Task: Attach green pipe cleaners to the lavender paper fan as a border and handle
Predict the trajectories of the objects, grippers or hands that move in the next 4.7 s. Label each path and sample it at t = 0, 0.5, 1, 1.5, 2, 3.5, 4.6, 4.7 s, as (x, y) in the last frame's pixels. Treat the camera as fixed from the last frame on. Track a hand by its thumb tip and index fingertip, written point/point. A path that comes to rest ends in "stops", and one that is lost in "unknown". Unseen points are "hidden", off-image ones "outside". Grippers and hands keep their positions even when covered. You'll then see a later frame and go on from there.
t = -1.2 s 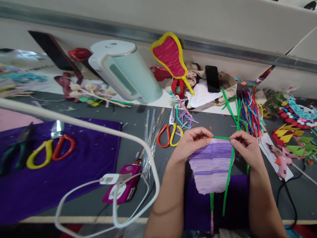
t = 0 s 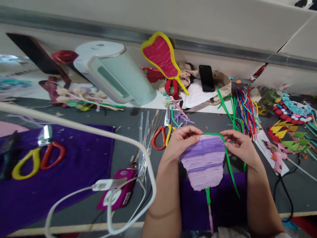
lavender striped fan with pink handle: (205, 163) (205, 163) (206, 159) (205, 154) (205, 151) (202, 148) (198, 139) (198, 139)
green pipe cleaner: (226, 149) (227, 150) (225, 146) (225, 144) (224, 141) (220, 138) (215, 128) (215, 128)
left hand: (203, 138)/(201, 134) (201, 137)/(199, 133) (199, 134)/(196, 129) (196, 132)/(193, 127) (195, 130)/(191, 126) (193, 128)/(191, 122) (184, 122)/(181, 118) (183, 122)/(181, 118)
right hand: (224, 144)/(220, 135) (225, 148)/(221, 133) (224, 150)/(221, 132) (224, 147)/(220, 135) (223, 147)/(220, 136) (221, 151)/(218, 138) (218, 143)/(218, 129) (218, 143)/(217, 129)

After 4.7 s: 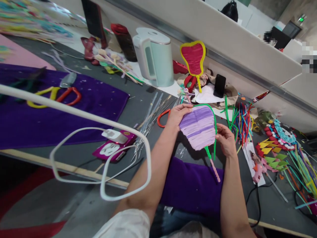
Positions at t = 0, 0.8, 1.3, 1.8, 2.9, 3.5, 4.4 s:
lavender striped fan with pink handle: (199, 128) (201, 129) (203, 128) (204, 129) (203, 126) (209, 126) (204, 123)
green pipe cleaner: (216, 124) (217, 124) (218, 123) (219, 122) (218, 118) (222, 117) (218, 116)
right hand: (215, 136)/(217, 126) (217, 140)/(217, 126) (216, 144)/(218, 124) (213, 144)/(220, 123) (213, 143)/(219, 123) (223, 136)/(224, 123) (220, 132)/(220, 136)

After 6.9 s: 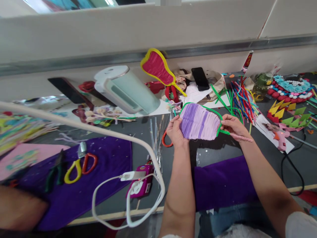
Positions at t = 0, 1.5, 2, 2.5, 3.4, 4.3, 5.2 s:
lavender striped fan with pink handle: (200, 122) (200, 125) (206, 145) (209, 137) (209, 132) (208, 132) (206, 129)
green pipe cleaner: (210, 109) (191, 102) (219, 121) (221, 123) (221, 118) (220, 118) (217, 118)
left hand: (180, 118)/(178, 117) (182, 118)/(179, 117) (197, 123)/(195, 120) (196, 121)/(194, 117) (194, 119)/(191, 116) (193, 119)/(190, 116) (189, 118)/(187, 116)
right hand: (220, 122)/(224, 121) (228, 113)/(227, 114) (219, 120)/(218, 111) (220, 124)/(218, 119) (224, 120)/(220, 117) (224, 120)/(220, 119) (219, 122)/(218, 120)

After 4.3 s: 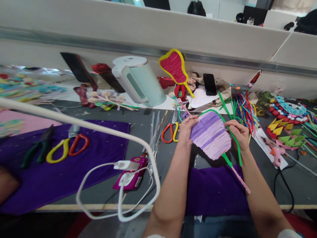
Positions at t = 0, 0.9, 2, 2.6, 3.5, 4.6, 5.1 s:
lavender striped fan with pink handle: (212, 136) (209, 133) (208, 132) stops
green pipe cleaner: (226, 124) (222, 124) (220, 124) (220, 125) (221, 124) (221, 122) (219, 122)
right hand: (230, 127)/(226, 125) (224, 127)/(223, 126) (226, 134)/(221, 126) (226, 135)/(220, 126) (227, 141)/(222, 124) (223, 145)/(221, 124) (222, 143)/(220, 123)

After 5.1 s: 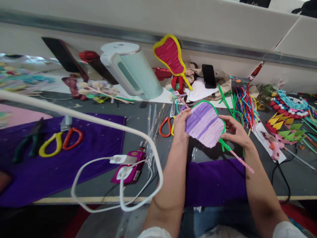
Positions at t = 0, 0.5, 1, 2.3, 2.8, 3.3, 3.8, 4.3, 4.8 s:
lavender striped fan with pink handle: (206, 125) (204, 124) (204, 122) (201, 122) (201, 121) (201, 121) (201, 121) (203, 120) (211, 127)
left hand: (192, 112)/(190, 110) (189, 111)/(187, 110) (189, 111)/(186, 109) (186, 111)/(184, 109) (186, 111)/(183, 109) (185, 111)/(182, 109) (185, 111)/(182, 109) (187, 111)/(185, 109) (199, 119)/(198, 117)
right hand: (221, 138)/(219, 117) (221, 136)/(218, 116) (220, 134)/(217, 115) (219, 135)/(215, 117) (216, 134)/(215, 116) (216, 135)/(213, 119) (216, 136)/(212, 123) (217, 133)/(215, 122) (226, 135)/(222, 127)

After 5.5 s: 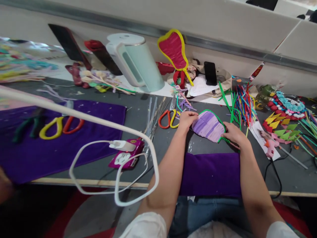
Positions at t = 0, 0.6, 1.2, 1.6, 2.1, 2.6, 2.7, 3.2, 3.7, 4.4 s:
lavender striped fan with pink handle: (208, 126) (207, 126) (204, 119) (208, 143) (211, 153) (211, 152) (211, 151) (211, 151) (211, 149) (213, 145)
green pipe cleaner: (218, 118) (217, 117) (218, 112) (224, 138) (230, 148) (230, 147) (230, 147) (230, 146) (230, 144) (231, 142)
left hand: (199, 118)/(199, 116) (199, 116)/(199, 113) (194, 109)/(193, 107) (211, 124)/(213, 122) (220, 134)/(222, 134) (220, 133)/(223, 132) (220, 132)/(223, 132) (222, 131)/(221, 133) (221, 129)/(222, 129) (221, 124)/(222, 123)
right hand: (222, 136)/(221, 128) (221, 136)/(221, 128) (216, 124)/(218, 109) (218, 157)/(213, 145) (227, 135)/(224, 137) (227, 136)/(224, 137) (227, 136)/(224, 137) (227, 135)/(223, 136) (226, 136)/(224, 137) (229, 133)/(227, 135)

